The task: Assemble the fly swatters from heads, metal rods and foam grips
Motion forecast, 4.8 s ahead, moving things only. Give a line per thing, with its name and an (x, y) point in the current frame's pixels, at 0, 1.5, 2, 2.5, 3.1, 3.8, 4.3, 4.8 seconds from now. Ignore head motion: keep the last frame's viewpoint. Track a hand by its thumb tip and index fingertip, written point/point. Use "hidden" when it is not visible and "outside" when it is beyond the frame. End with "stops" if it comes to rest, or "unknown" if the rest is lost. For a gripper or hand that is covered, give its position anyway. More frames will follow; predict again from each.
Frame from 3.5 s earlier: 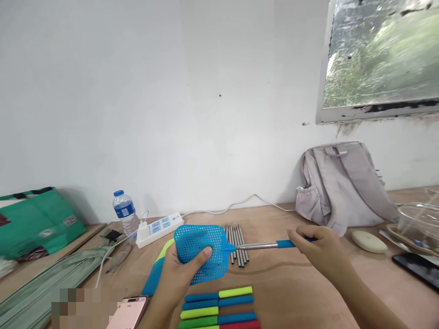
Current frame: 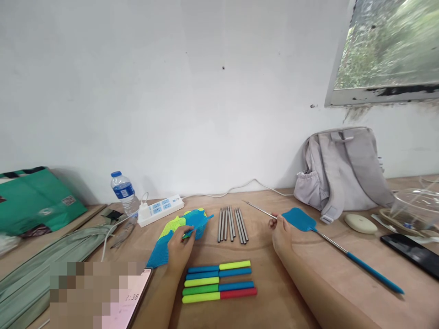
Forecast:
blue mesh swatter head: (195, 226) (202, 241) (202, 241) (201, 244) hidden hidden hidden (205, 226)
metal rod: (261, 210) (242, 226) (242, 226) (244, 227) (244, 230) (243, 231) (241, 233) (246, 223)
right hand: (276, 215)/(271, 216) (262, 217)/(258, 222) (263, 217)/(260, 222) (256, 225)/(259, 225) (256, 226)/(260, 228) (255, 227)/(259, 229) (251, 228)/(255, 230) (258, 220)/(260, 225)

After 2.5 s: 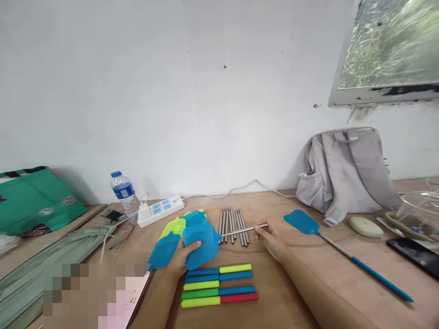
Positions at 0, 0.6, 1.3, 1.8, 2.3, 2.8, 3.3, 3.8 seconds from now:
blue mesh swatter head: (201, 247) hidden hidden hidden (206, 228) (256, 181) (264, 188) (265, 198)
metal rod: (245, 229) (245, 232) (245, 234) (243, 235) (247, 225) (269, 211) (262, 218) (259, 225)
right hand: (257, 227)/(260, 227) (258, 229)/(261, 230) (256, 230)/(260, 231) (253, 231)/(256, 233) (260, 222)/(261, 227) (273, 218)/(274, 219) (262, 226)/(263, 221) (257, 231)/(260, 228)

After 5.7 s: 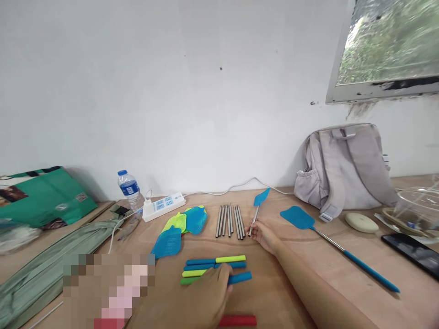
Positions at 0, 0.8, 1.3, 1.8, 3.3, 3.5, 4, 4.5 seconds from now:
blue foam grip: hidden (224, 304) (222, 292) (199, 318) (202, 295) (207, 294) (216, 290) (215, 288)
yellow foam grip: hidden hidden hidden (207, 304) (205, 288) stops

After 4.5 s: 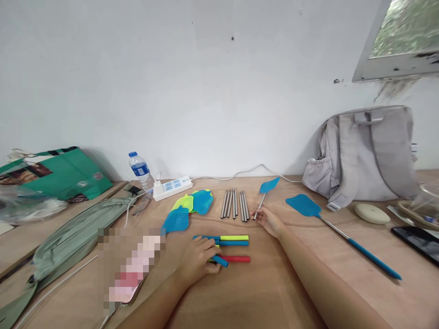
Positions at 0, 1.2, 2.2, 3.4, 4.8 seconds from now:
blue mesh swatter head: (269, 186) (268, 185) (371, 169) (345, 179) (291, 196)
metal rod: (259, 207) (259, 206) (289, 195) (288, 205) (239, 207)
blue foam grip: (219, 260) (216, 265) (236, 208) (252, 222) (202, 214)
left hand: (218, 260)/(220, 256) (219, 263)/(223, 253) (241, 209)/(242, 218) (254, 225)/(259, 223) (214, 213)/(213, 214)
right hand: (257, 211)/(259, 211) (257, 212)/(258, 210) (297, 192)/(289, 201) (279, 203)/(271, 218) (283, 205)/(281, 198)

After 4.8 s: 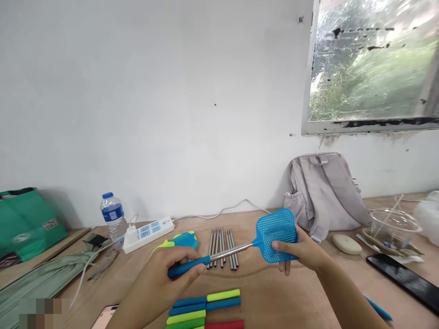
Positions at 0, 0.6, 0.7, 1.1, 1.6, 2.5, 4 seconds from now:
blue mesh swatter head: (276, 236) (278, 235) (277, 234) (272, 230) (275, 219) (156, 224) (164, 228)
metal rod: (229, 252) (230, 251) (230, 251) (231, 246) (233, 243) (208, 248) (217, 246)
blue foam grip: (189, 267) (191, 263) (193, 264) (198, 261) (208, 260) (242, 264) (253, 264)
left hand: (204, 264)/(202, 265) (206, 261)/(198, 271) (207, 261)/(198, 273) (210, 256)/(205, 268) (213, 259)/(220, 261) (144, 225)/(149, 213) (113, 230)/(152, 213)
right hand: (271, 246)/(268, 238) (272, 243)/(278, 239) (272, 243)/(277, 239) (265, 237)/(274, 239) (301, 206)/(287, 221) (236, 269)/(232, 273) (243, 268)/(233, 256)

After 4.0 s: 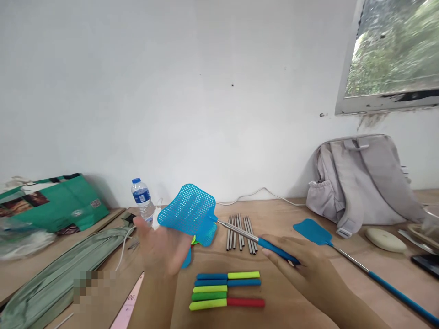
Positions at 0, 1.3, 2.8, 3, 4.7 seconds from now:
blue mesh swatter head: (188, 211) (164, 231) (166, 226) (216, 187) (313, 229)
metal rod: (239, 231) (225, 264) (229, 266) (249, 229) (348, 255)
blue foam grip: (279, 251) (252, 280) (266, 291) (274, 259) (394, 289)
left hand: (144, 211)/(176, 196) (181, 225)/(203, 228) (200, 231)/(221, 233) (233, 221)/(231, 214) (191, 257)/(184, 238)
right hand: (268, 254)/(256, 242) (252, 275)/(255, 307) (251, 267)/(248, 296) (267, 244)/(258, 257) (287, 283)/(290, 291)

